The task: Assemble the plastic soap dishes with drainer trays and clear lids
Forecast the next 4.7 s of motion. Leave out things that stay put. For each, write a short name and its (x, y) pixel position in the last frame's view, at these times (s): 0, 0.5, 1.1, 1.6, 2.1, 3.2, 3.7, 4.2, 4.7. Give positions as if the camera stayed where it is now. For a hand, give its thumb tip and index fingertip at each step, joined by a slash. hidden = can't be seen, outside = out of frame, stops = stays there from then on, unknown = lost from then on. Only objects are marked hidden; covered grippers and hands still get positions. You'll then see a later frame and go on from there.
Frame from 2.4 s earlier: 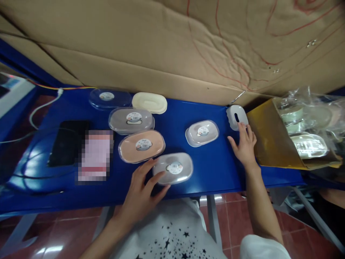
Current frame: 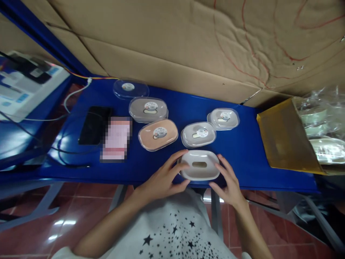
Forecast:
light grey drainer tray: (199, 165) (194, 165) (190, 163) (190, 163) (193, 164) (193, 164) (193, 163) (192, 162) (225, 148)
clear lid with sticker: (130, 89) (130, 89) (133, 88) (130, 85) (193, 159) (194, 162) (193, 161) (191, 160) (227, 147)
left hand: (186, 179)/(189, 168) (180, 177)/(186, 170) (125, 99)/(132, 86) (132, 86)/(122, 78) (189, 178)/(188, 157) (188, 181)/(192, 162) (188, 180)/(186, 160) (188, 178)/(192, 156) (160, 149)/(167, 139)
right hand: (212, 180)/(214, 164) (203, 182)/(198, 171) (215, 164)/(208, 156) (212, 171)/(206, 163) (202, 181)/(207, 164) (204, 175)/(198, 168) (203, 177)/(198, 171) (202, 178)/(197, 170) (233, 164)/(232, 155)

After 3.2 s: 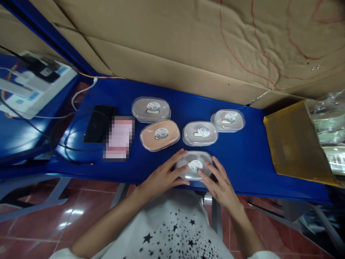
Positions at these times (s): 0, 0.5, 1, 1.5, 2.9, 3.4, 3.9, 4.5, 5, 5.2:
taupe drainer tray: (151, 111) (151, 111) (151, 111) (151, 111) (151, 111) (162, 143) (150, 146) stops
peach drainer tray: (160, 136) (160, 136) (160, 136) (164, 133) (197, 137) stops
light grey drainer tray: (200, 134) (200, 134) (200, 134) (200, 134) (200, 134) (200, 134) (200, 134) (225, 127) (223, 140) (222, 140)
light grey drainer tray: (194, 167) (194, 167) (194, 166) (228, 152) (252, 177) stops
clear lid with sticker: (161, 134) (161, 134) (161, 134) (166, 132) (187, 113) (190, 107) stops
clear lid with sticker: (202, 132) (202, 132) (202, 132) (202, 132) (202, 132) (223, 122) (219, 109) stops
clear lid with sticker: (229, 118) (229, 118) (229, 118) (229, 118) (229, 118) (229, 118) (229, 118) (229, 118) (250, 109) (248, 112)
clear lid with sticker: (195, 165) (193, 166) (191, 164) (230, 152) (266, 140) (266, 140) (266, 140) (256, 152) (265, 163) (265, 163)
left hand: (188, 184)/(193, 166) (188, 183)/(187, 162) (188, 181)/(193, 159) (161, 151)/(168, 141) (158, 118)/(159, 108) (165, 151)/(170, 139) (182, 153)/(187, 144) (218, 153)/(229, 138) (216, 160)/(220, 153) (210, 167)/(215, 159)
right hand: (205, 179)/(198, 172) (203, 181)/(199, 175) (203, 181)/(197, 174) (235, 169)/(235, 159) (192, 122)/(189, 110) (227, 132)/(218, 114) (229, 115)/(221, 108) (244, 154)/(242, 137) (249, 121)/(250, 109) (246, 120)/(245, 110)

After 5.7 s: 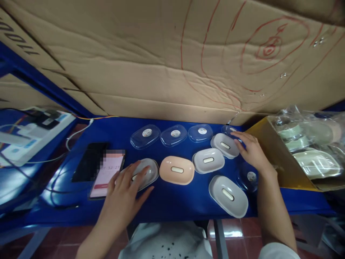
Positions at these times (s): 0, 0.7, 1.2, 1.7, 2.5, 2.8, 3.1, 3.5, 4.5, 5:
taupe drainer tray: (144, 173) (143, 169) (148, 137) (145, 138) stops
peach drainer tray: (177, 170) (177, 170) (174, 175) (175, 166) (182, 144) (181, 146) (176, 149) stops
light grey drainer tray: (208, 160) (207, 151) (199, 137) stops
light grey drainer tray: (225, 145) (225, 145) (225, 145) (225, 145) (250, 148) (248, 154) stops
light grey drainer tray: (229, 196) (229, 196) (229, 196) (229, 196) (229, 196) (229, 196) (228, 194) (217, 154) (216, 151) (216, 151)
left hand: (149, 183)/(150, 170) (148, 179)/(150, 171) (151, 145)/(155, 142) (178, 182)/(184, 172) (180, 154)/(187, 149) (178, 160)/(189, 152) (179, 168)/(185, 161) (173, 188)/(178, 179) (178, 203)/(191, 202) (145, 185)/(151, 177)
right hand: (232, 142)/(226, 135) (207, 162)/(200, 153) (180, 183)/(177, 168) (195, 172)/(186, 169) (247, 157)/(241, 148) (241, 174)/(237, 164) (221, 208)/(217, 192) (221, 167)/(213, 156) (190, 231)/(187, 226) unknown

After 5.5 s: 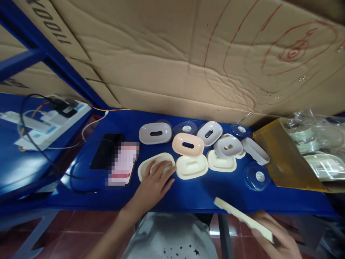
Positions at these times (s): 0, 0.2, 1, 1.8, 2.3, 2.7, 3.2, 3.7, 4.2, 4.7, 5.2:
taupe drainer tray: (155, 133) (155, 133) (155, 133) (155, 133) (161, 132) (166, 176) (164, 179) (167, 181) (168, 180) (166, 177) (166, 178)
peach drainer tray: (188, 145) (188, 145) (195, 139) (192, 140) stops
clear lid with sticker: hidden hidden hidden hidden (159, 128) (159, 128) (159, 128) (159, 128) (159, 128) (161, 126) (167, 176)
cream soap dish base: hidden (216, 197) (230, 143) (231, 132) stops
cream soap dish base: (156, 167) (155, 168) (156, 169) (165, 178) (166, 180) (158, 190) hidden hidden hidden hidden hidden
cream soap dish base: (192, 166) (192, 166) (192, 166) (195, 164) (200, 163) stops
left hand: (170, 177)/(176, 169) (169, 177)/(174, 174) (189, 148)/(189, 134) (167, 189)/(174, 184) (162, 193)/(167, 185) (154, 194)/(157, 182) (151, 195)/(155, 189) (152, 196)/(154, 194) (157, 198)/(161, 187) (162, 137)/(158, 122) (157, 189)/(167, 176)

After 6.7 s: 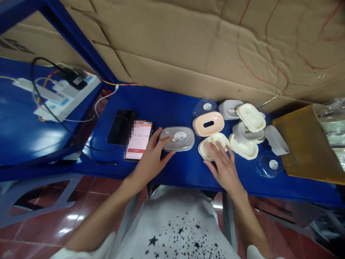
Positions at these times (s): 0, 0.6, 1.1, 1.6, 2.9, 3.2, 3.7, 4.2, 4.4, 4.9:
taupe drainer tray: (177, 139) (174, 127) stops
peach drainer tray: (209, 124) (209, 127) (198, 159) (198, 157) (188, 160) (190, 159) (198, 159) (198, 158) (209, 137) (207, 122)
clear lid with sticker: (178, 137) (175, 125) stops
clear lid with sticker: (205, 108) (205, 108) (205, 108) (205, 108) (217, 131) (216, 130) (199, 157) (199, 157) (210, 135) (207, 120)
cream soap dish base: (213, 147) (198, 161) (194, 165) (190, 170) hidden hidden hidden hidden hidden hidden
cream soap dish base: (243, 147) (243, 147) (243, 147) (243, 147) (243, 147) (243, 147) (243, 147) (243, 147) (243, 147) (236, 149)
left hand: (172, 150)/(172, 136) (190, 175)/(192, 171) (186, 170)/(195, 160) (187, 170)/(191, 157) (181, 170)/(183, 166) (182, 169)/(186, 165) (188, 169)/(192, 155) (186, 170)/(192, 157) (184, 169)/(190, 157) (194, 171)/(202, 163)
right hand: (203, 162)/(204, 147) (217, 136)/(211, 132) (207, 175)/(199, 168) (206, 174)/(195, 168) (214, 149)/(219, 143) (210, 141)/(220, 131) (210, 174)/(206, 164) (206, 171)/(204, 160) (214, 150)/(212, 138) (230, 163)/(228, 153)

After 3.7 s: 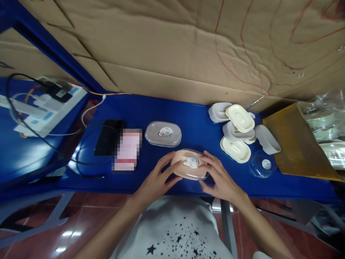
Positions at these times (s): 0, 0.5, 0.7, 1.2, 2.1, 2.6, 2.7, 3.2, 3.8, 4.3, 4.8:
peach drainer tray: (190, 165) (190, 165) (201, 142) (197, 127) stops
light grey drainer tray: (219, 112) (219, 112) (219, 112) (219, 112) (219, 112) (219, 112) (219, 112) (219, 112) (223, 117) (230, 129) (239, 143)
light grey drainer tray: (238, 132) (238, 132) (238, 132) (238, 132) (196, 166) (196, 168) (196, 166) (192, 168) (187, 171) (189, 166) (191, 166)
clear lid with sticker: (191, 163) (191, 163) (201, 139) (197, 125) stops
clear lid with sticker: hidden hidden hidden hidden hidden hidden hidden hidden hidden (218, 117) (229, 119)
cream soap dish base: (240, 118) (240, 118) (240, 118) (240, 118) (240, 118) (227, 130) (231, 135) (207, 157) (229, 160) stops
cream soap dish base: (235, 149) (235, 149) (235, 149) (228, 151) hidden hidden hidden hidden hidden hidden hidden
left hand: (179, 177)/(182, 163) (178, 178)/(182, 165) (175, 177)/(180, 164) (186, 179)/(193, 170) (185, 180)/(191, 166) (185, 180)/(191, 167) (186, 179)/(190, 164) (184, 179)/(188, 166) (179, 182)/(179, 178) (181, 178)/(181, 173) (181, 178)/(182, 164)
right hand: (202, 180)/(198, 170) (199, 177)/(196, 166) (206, 155)/(203, 143) (223, 167)/(220, 157) (191, 186)/(180, 180) (222, 142)/(231, 131) (225, 149)/(230, 139) (217, 175)/(214, 166) (226, 127)/(221, 122) (226, 127)/(222, 113) (223, 134)/(226, 113)

